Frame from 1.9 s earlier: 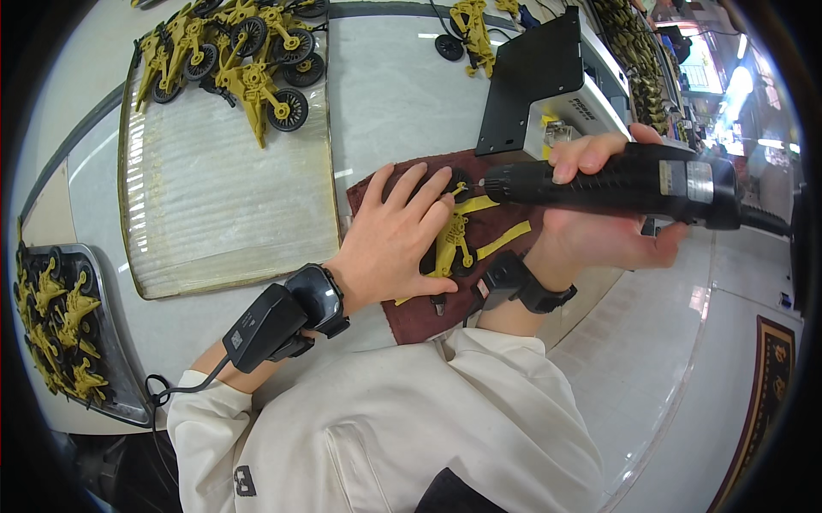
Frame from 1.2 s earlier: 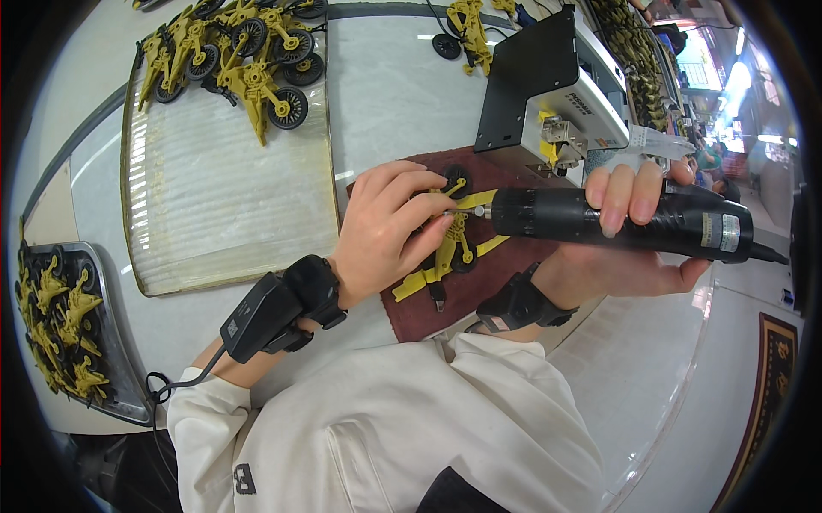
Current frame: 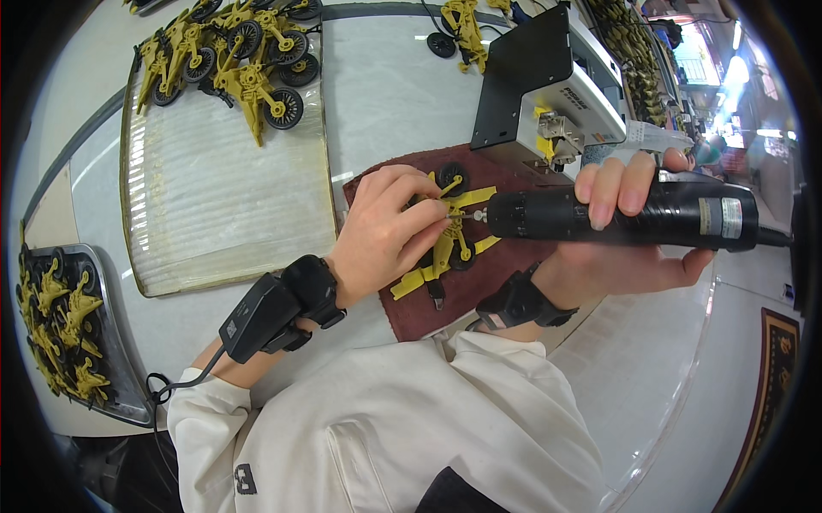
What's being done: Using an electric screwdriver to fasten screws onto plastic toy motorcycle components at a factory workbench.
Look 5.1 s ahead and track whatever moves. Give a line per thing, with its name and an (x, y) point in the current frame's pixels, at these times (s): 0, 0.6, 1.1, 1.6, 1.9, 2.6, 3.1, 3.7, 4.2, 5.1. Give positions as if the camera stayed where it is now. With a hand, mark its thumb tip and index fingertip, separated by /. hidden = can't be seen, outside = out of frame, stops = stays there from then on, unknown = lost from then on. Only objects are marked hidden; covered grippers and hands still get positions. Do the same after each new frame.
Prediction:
black electric screwdriver: (623, 214) (634, 224) (611, 173) (600, 162) (596, 149) (678, 180) (611, 295) (599, 281) (677, 173) (588, 300)
left hand: (435, 224)/(439, 213) (442, 234)/(453, 197) (445, 253)/(446, 182) (448, 253)/(446, 182) (445, 264)/(449, 186) (440, 275)/(446, 186) unknown
right hand: (716, 262)/(686, 140) (700, 246)/(688, 151) (644, 161)/(633, 109) (625, 152)/(615, 100) (595, 136)/(589, 93) (686, 166)/(686, 143) (618, 316)/(636, 238) (584, 299)/(603, 228) (686, 144)/(683, 130) (553, 337)/(610, 238)

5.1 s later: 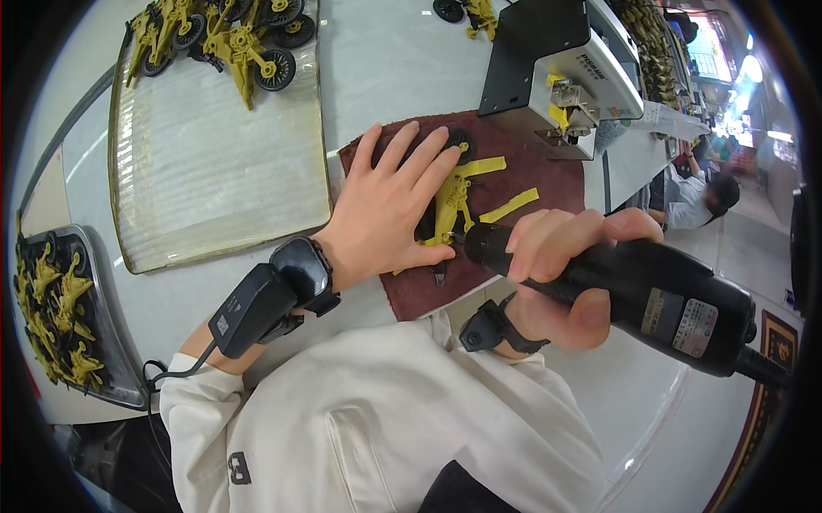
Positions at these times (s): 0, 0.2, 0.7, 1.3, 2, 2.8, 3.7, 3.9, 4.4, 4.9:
black electric screwdriver: (610, 282) (609, 292) (604, 290) (608, 313) (612, 185) (678, 237) (625, 182) (624, 191) (697, 137) (642, 255)
yellow toy motorcycle: (448, 198) (453, 200) (454, 203) (470, 201) (71, 293) stops
yellow toy motorcycle: (240, 54) (240, 54) (240, 54) (240, 54) (240, 54) (456, 197) (452, 191) (453, 191) (449, 182) (447, 182)
left hand: (440, 243)/(453, 152) (439, 241)/(456, 151) (435, 240)/(456, 152) (453, 245)/(464, 153) (272, 109)/(289, 2) (446, 245)/(475, 160) (436, 237)/(453, 144) (440, 237)/(454, 143) (435, 229)/(446, 132) (433, 225)/(442, 133)
right hand: (569, 323)/(636, 213) (574, 326)/(643, 226) (580, 322)/(630, 225) (607, 357)/(634, 275) (582, 179)/(623, 160) (649, 193)/(690, 171) (552, 151)/(618, 115) (544, 160)/(614, 119) (674, 97)/(710, 108) (606, 219)/(668, 182)

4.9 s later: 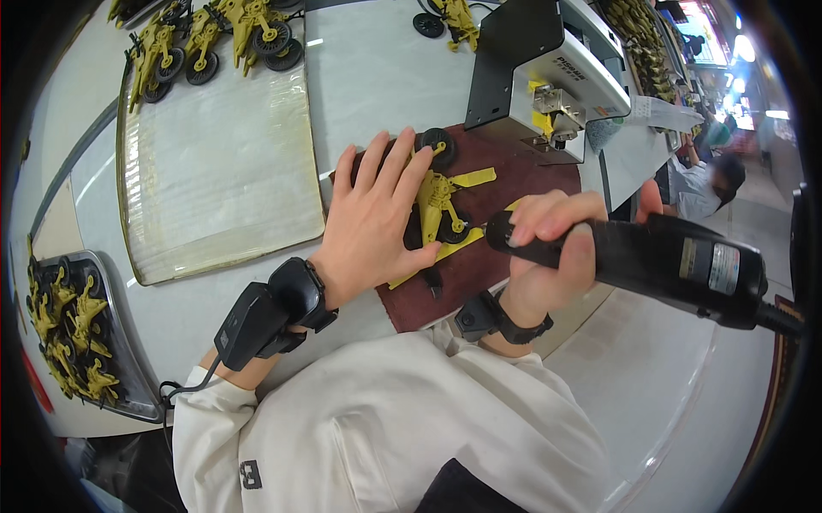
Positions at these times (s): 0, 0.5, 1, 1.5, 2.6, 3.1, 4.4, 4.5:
black electric screwdriver: (627, 256) (602, 248) (662, 235) (623, 273) (699, 197) (618, 192) (651, 196) (645, 187)
left hand: (426, 240)/(426, 150) (429, 240)/(428, 152) (426, 239)/(424, 151) (428, 240)/(426, 149) (429, 242)/(426, 154) (428, 238)/(415, 137) (429, 240)/(428, 153) (427, 241)/(427, 154)
right hand: (582, 224)/(653, 178) (540, 216)/(611, 174) (637, 193)/(669, 159) (584, 245)/(652, 176) (667, 146)/(705, 136) (537, 149)/(628, 97) (611, 142)/(672, 116) (598, 141)/(665, 114)

